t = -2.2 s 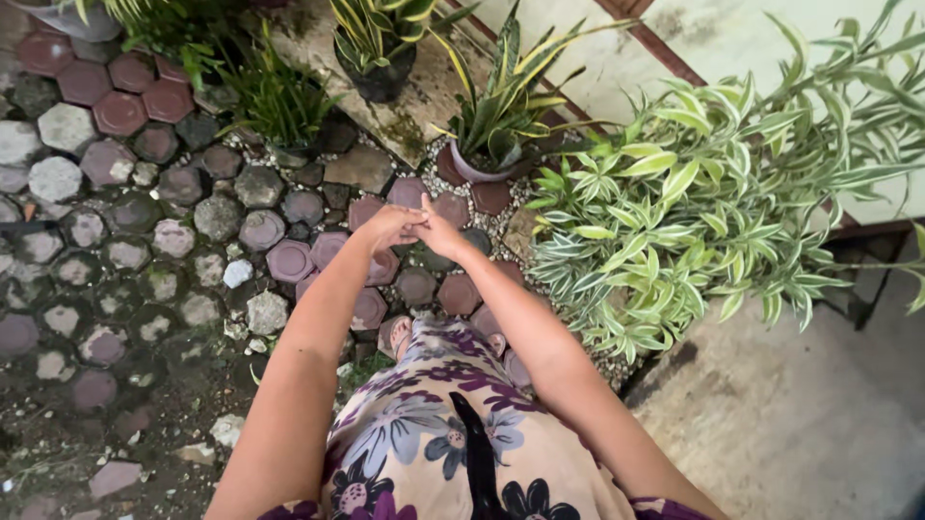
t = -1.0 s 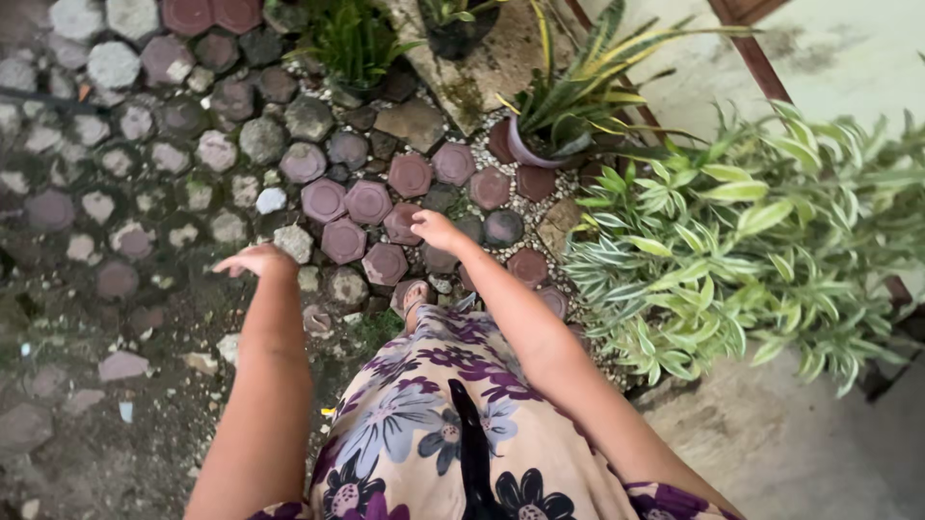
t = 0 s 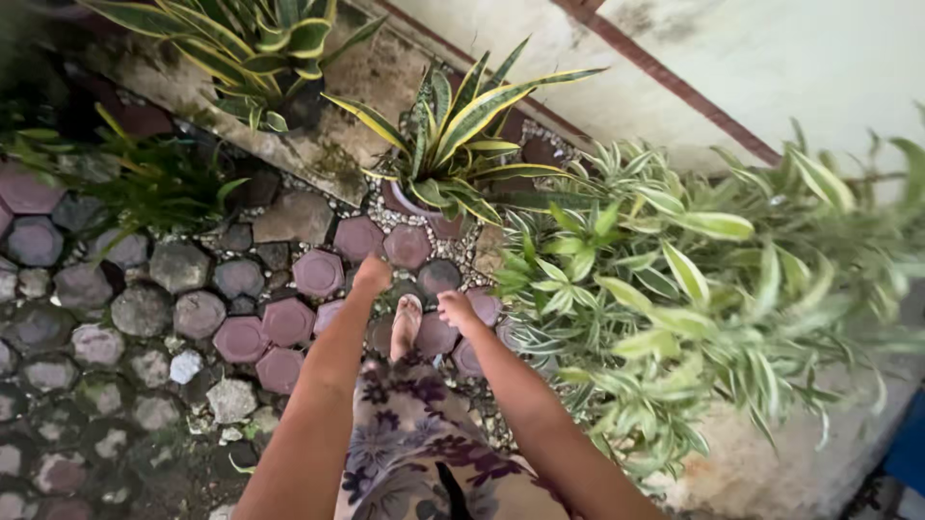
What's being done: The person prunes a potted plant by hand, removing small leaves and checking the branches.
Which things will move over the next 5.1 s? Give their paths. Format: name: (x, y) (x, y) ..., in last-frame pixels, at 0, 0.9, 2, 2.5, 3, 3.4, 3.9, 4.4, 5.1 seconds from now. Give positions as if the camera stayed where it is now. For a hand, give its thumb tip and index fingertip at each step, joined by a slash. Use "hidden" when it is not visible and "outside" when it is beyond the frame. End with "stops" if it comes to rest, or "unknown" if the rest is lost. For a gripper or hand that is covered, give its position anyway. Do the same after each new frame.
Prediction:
left hand: (388, 276)/(383, 267) (410, 194)/(412, 187) (525, 83)/(525, 55) (553, 110)/(548, 106) (553, 106)/(548, 119) (619, 134)/(617, 128) (632, 218)/(628, 216) (627, 225)/(614, 226) (572, 207)/(561, 203)
right hand: (437, 297)/(435, 297) (463, 155)/(477, 141) (583, 70)/(577, 62) (560, 107)/(560, 110) (588, 107)/(580, 106) (584, 178)/(584, 167) (644, 233)/(642, 234) (650, 231)/(646, 228) (628, 242)/(615, 246)

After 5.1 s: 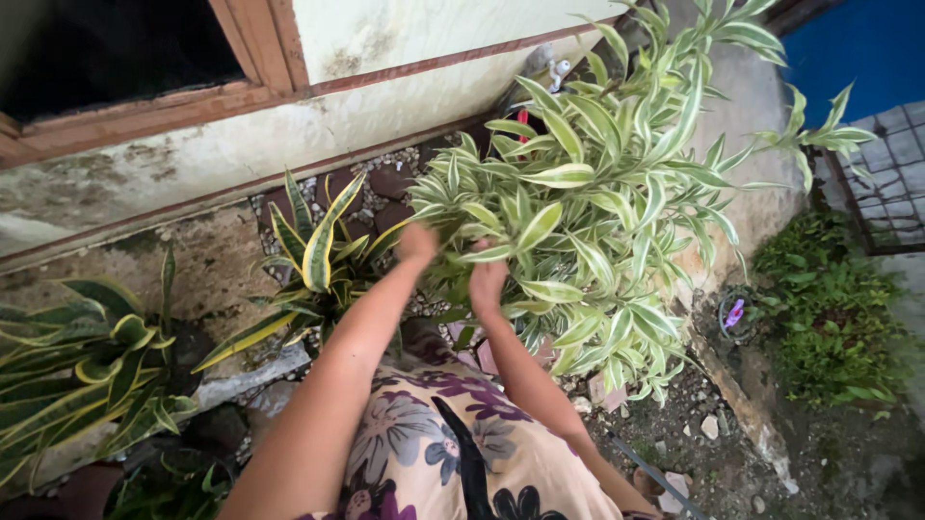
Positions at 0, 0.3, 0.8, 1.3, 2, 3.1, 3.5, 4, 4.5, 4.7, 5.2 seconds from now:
small yellow-green leaf piece: hidden (410, 213) (463, 241) (487, 354) (647, 488) hidden hidden hidden hidden hidden hidden
left hand: (433, 232)/(424, 235) (414, 222)/(408, 222) (445, 254)/(452, 248) (469, 336)/(473, 330) (601, 450)/(598, 457) (568, 449)/(575, 438) (495, 409)/(503, 388) (462, 360)/(466, 350) (461, 303)/(454, 290) (463, 292)/(446, 276) (453, 288)/(440, 277)
right hand: (483, 242)/(479, 249) (507, 259)/(509, 257) (479, 275)/(462, 275) (507, 352)/(493, 361) (632, 498)/(628, 489) (577, 495)/(572, 480) (525, 437)/(519, 430) (484, 358)/(485, 350) (464, 319)/(478, 309) (458, 329)/(459, 330) (444, 349)/(444, 343)

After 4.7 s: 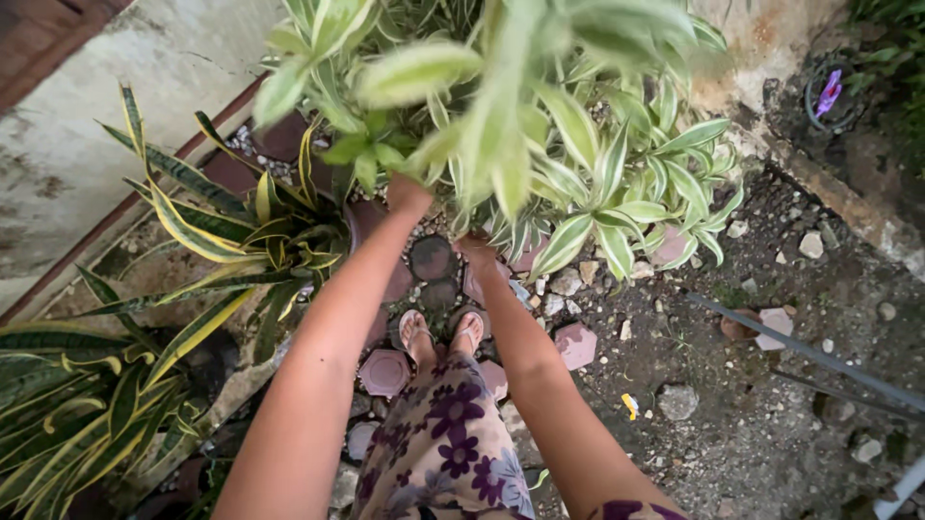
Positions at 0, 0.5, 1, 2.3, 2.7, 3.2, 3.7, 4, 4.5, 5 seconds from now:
left hand: (439, 182)/(411, 168) (424, 181)/(404, 172) (400, 193)/(385, 190) (615, 304)/(595, 318) (863, 171)/(850, 172) (688, 109)/(677, 100) (584, 176)/(564, 153) (518, 186)/(511, 170) (523, 245)/(503, 222) (586, 225)/(538, 191)
right hand: (459, 230)/(460, 231) (448, 260)/(445, 253) (437, 219)/(443, 216) (600, 266)/(591, 271) (829, 217)/(817, 213) (864, 159)/(863, 131) (768, 134)/(759, 113) (620, 204)/(608, 184) (525, 188)/(513, 179) (540, 33)/outside

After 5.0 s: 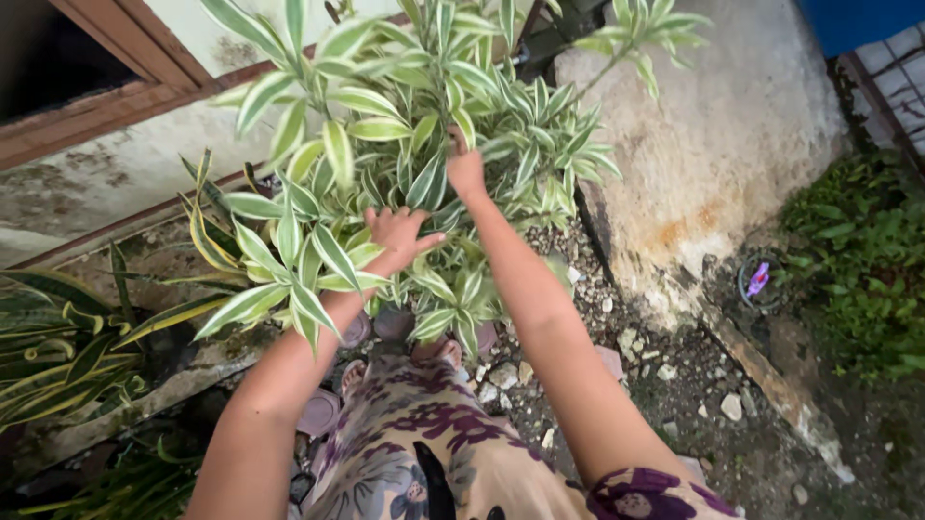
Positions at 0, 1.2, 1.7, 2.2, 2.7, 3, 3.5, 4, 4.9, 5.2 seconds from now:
left hand: (443, 240)/(423, 217) (347, 221)/(342, 223) (348, 228)/(343, 233) (347, 187)/(335, 182) (374, 252)/(362, 245) (375, 247)/(374, 241) (386, 278)/(380, 233) (382, 265)/(373, 237) (382, 177)/(345, 139) (386, 185)/(376, 178)
right hand: (455, 145)/(454, 128) (429, 195)/(426, 193) (397, 120)/(394, 99) (372, 209)/(361, 203) (424, 175)/(412, 167) (387, 252)/(386, 242) (404, 232)/(401, 225) (425, 154)/(423, 153) (411, 173)/(408, 169) (425, 182)/(421, 177)

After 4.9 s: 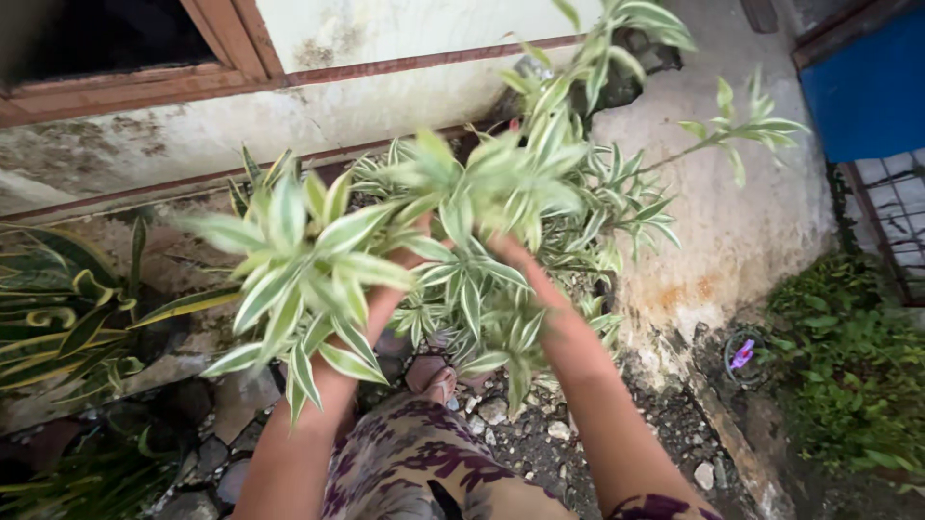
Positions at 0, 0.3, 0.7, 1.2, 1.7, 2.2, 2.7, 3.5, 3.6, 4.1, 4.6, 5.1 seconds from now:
small yellowed leaves: hidden hidden hidden hidden hidden hidden (679, 457) outside outside hidden hidden hidden
left hand: (453, 239)/(427, 197) (449, 240)/(438, 229) (461, 259)/(453, 244) (402, 264)/(394, 255) (406, 269)/(397, 252) (566, 325)/(582, 289) (658, 465)/(675, 458) outside outside (608, 477)/(617, 461) (588, 398)/(600, 384) (582, 407)/(602, 391)
right hand: (469, 226)/(465, 219) (481, 237)/(476, 230) (491, 200)/(499, 188) (529, 189)/(529, 188) (441, 271)/(435, 252) (578, 302)/(574, 285) (673, 448)/(672, 437) outside outside (624, 491)/(623, 480) (595, 409)/(597, 392) (591, 381)/(585, 370)

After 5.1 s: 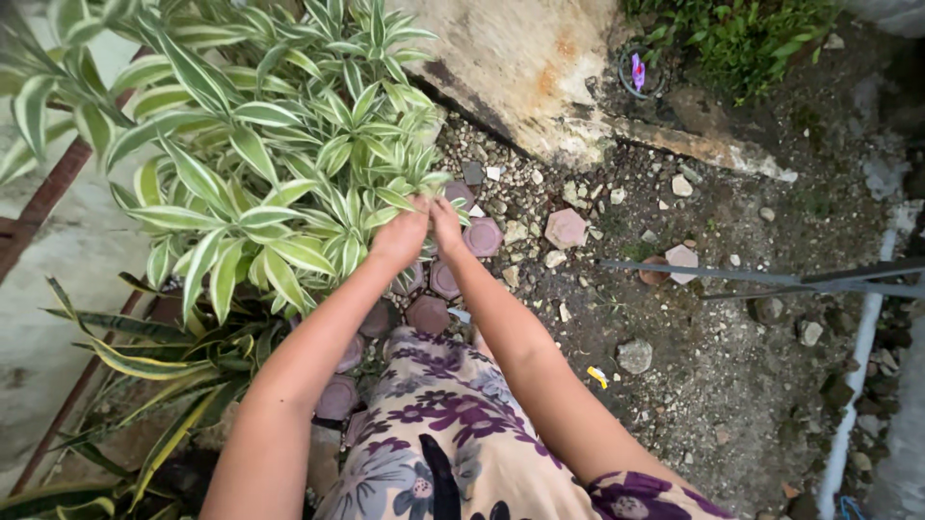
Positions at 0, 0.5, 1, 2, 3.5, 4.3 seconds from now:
left hand: (416, 224)/(421, 198) (387, 208)/(381, 214) (364, 226)/(358, 222) (350, 205)/(345, 210) (375, 199)/(370, 196) (520, 206)/(517, 189)
right hand: (428, 199)/(421, 196) (407, 209)/(405, 211) (443, 196)/(435, 200) (407, 196)/(412, 195) (432, 200)/(430, 205) (561, 217)/(567, 212)

